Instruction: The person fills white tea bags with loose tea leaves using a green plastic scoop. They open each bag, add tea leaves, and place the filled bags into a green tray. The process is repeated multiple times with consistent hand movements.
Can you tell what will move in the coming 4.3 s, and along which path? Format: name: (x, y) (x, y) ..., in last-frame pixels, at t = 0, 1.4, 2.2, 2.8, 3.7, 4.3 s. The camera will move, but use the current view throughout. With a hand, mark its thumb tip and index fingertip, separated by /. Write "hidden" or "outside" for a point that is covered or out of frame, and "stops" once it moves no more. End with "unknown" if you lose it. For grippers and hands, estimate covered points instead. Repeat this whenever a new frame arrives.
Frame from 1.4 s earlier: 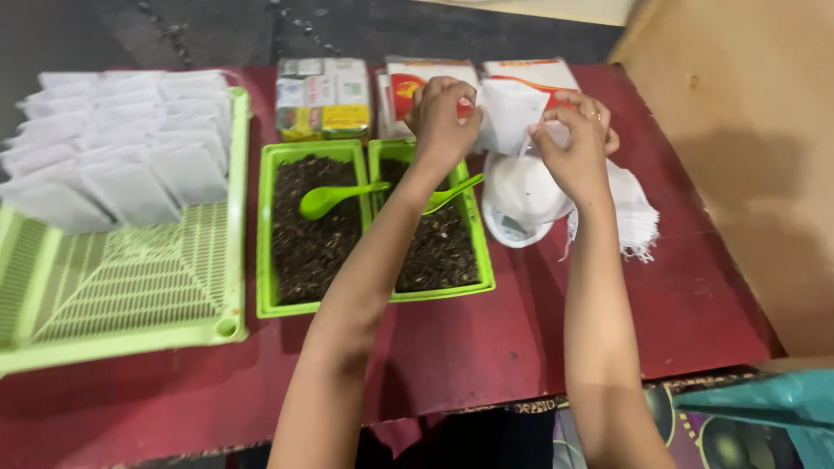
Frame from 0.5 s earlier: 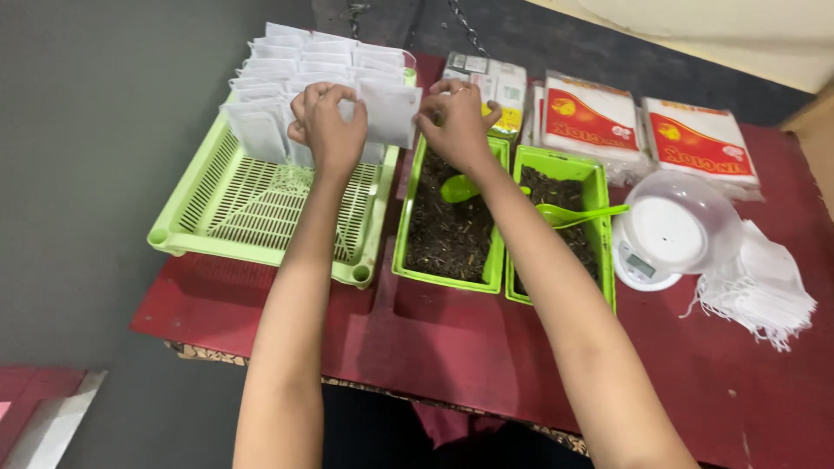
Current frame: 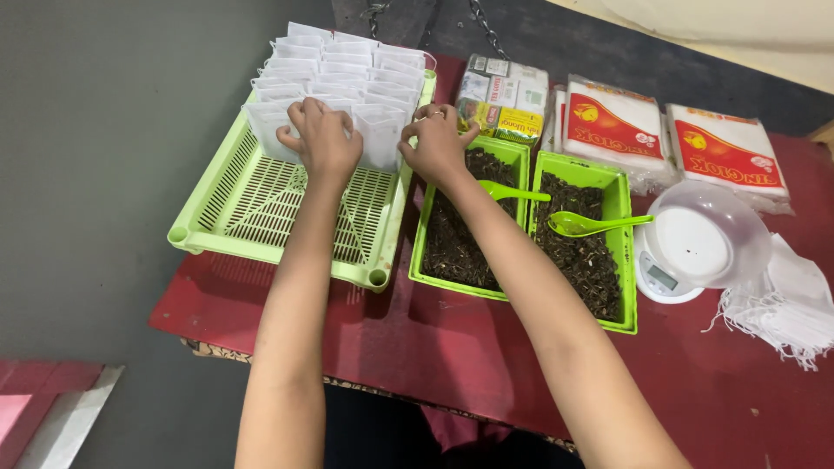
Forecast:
white tea bag: hidden hidden hidden (788, 257) (778, 233) (646, 150)
left hand: (351, 135)/(348, 135) (539, 137)/(541, 130) (729, 215)/(734, 201) (778, 261)/(780, 245) (772, 225)/(777, 219) (604, 139)/(603, 135)
right hand: (404, 145)/(402, 146) (568, 146)/(556, 141) (789, 220)/(795, 212) (769, 270)/(783, 254) (794, 226)/(796, 215) (699, 155)/(702, 124)

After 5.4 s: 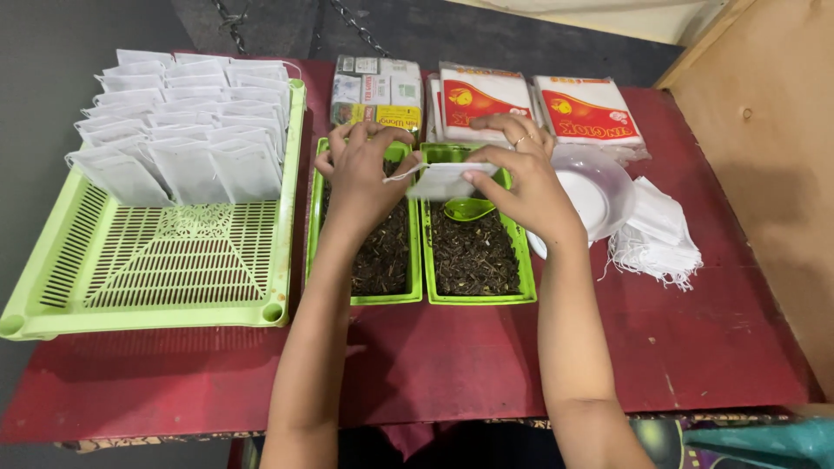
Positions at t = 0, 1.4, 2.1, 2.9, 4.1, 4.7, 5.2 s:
white tea bag: (450, 181) (462, 203) (445, 208) (460, 189) (453, 198) (455, 176) (454, 182)
left hand: (416, 155)/(410, 145) (445, 184)/(440, 181) (444, 180)/(440, 180) (428, 168)/(427, 165) (436, 185)/(432, 184) (464, 202)/(450, 185) (467, 230)/(448, 173)
right hand: (465, 177)/(466, 172) (446, 192)/(468, 186) (452, 188)/(453, 178) (486, 169)/(487, 164) (469, 180)/(472, 177) (480, 169)/(483, 163) (486, 167)/(488, 159)

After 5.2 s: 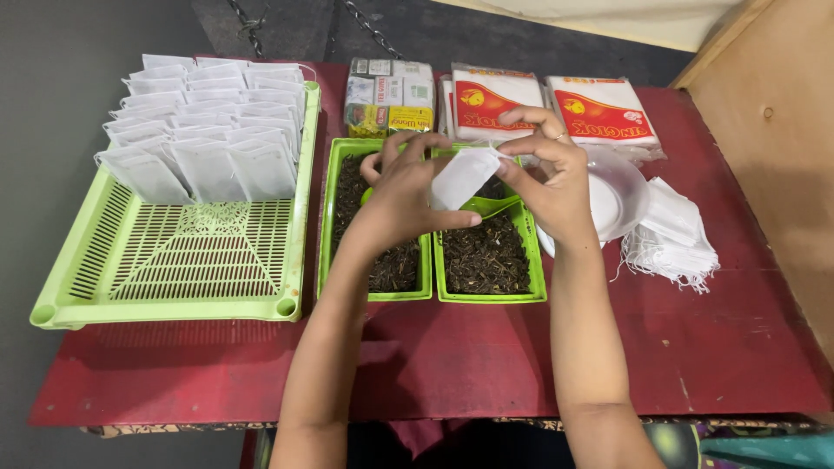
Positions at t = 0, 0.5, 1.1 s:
white tea bag: (463, 179) (442, 162) (442, 153)
green plastic scoop: (490, 206) (490, 206) (485, 189)
left hand: (475, 226)/(457, 170) (409, 188)/(415, 164) (417, 186)/(412, 168)
right hand: (494, 163)/(497, 156) (534, 191)/(543, 175) (509, 173)/(507, 163)

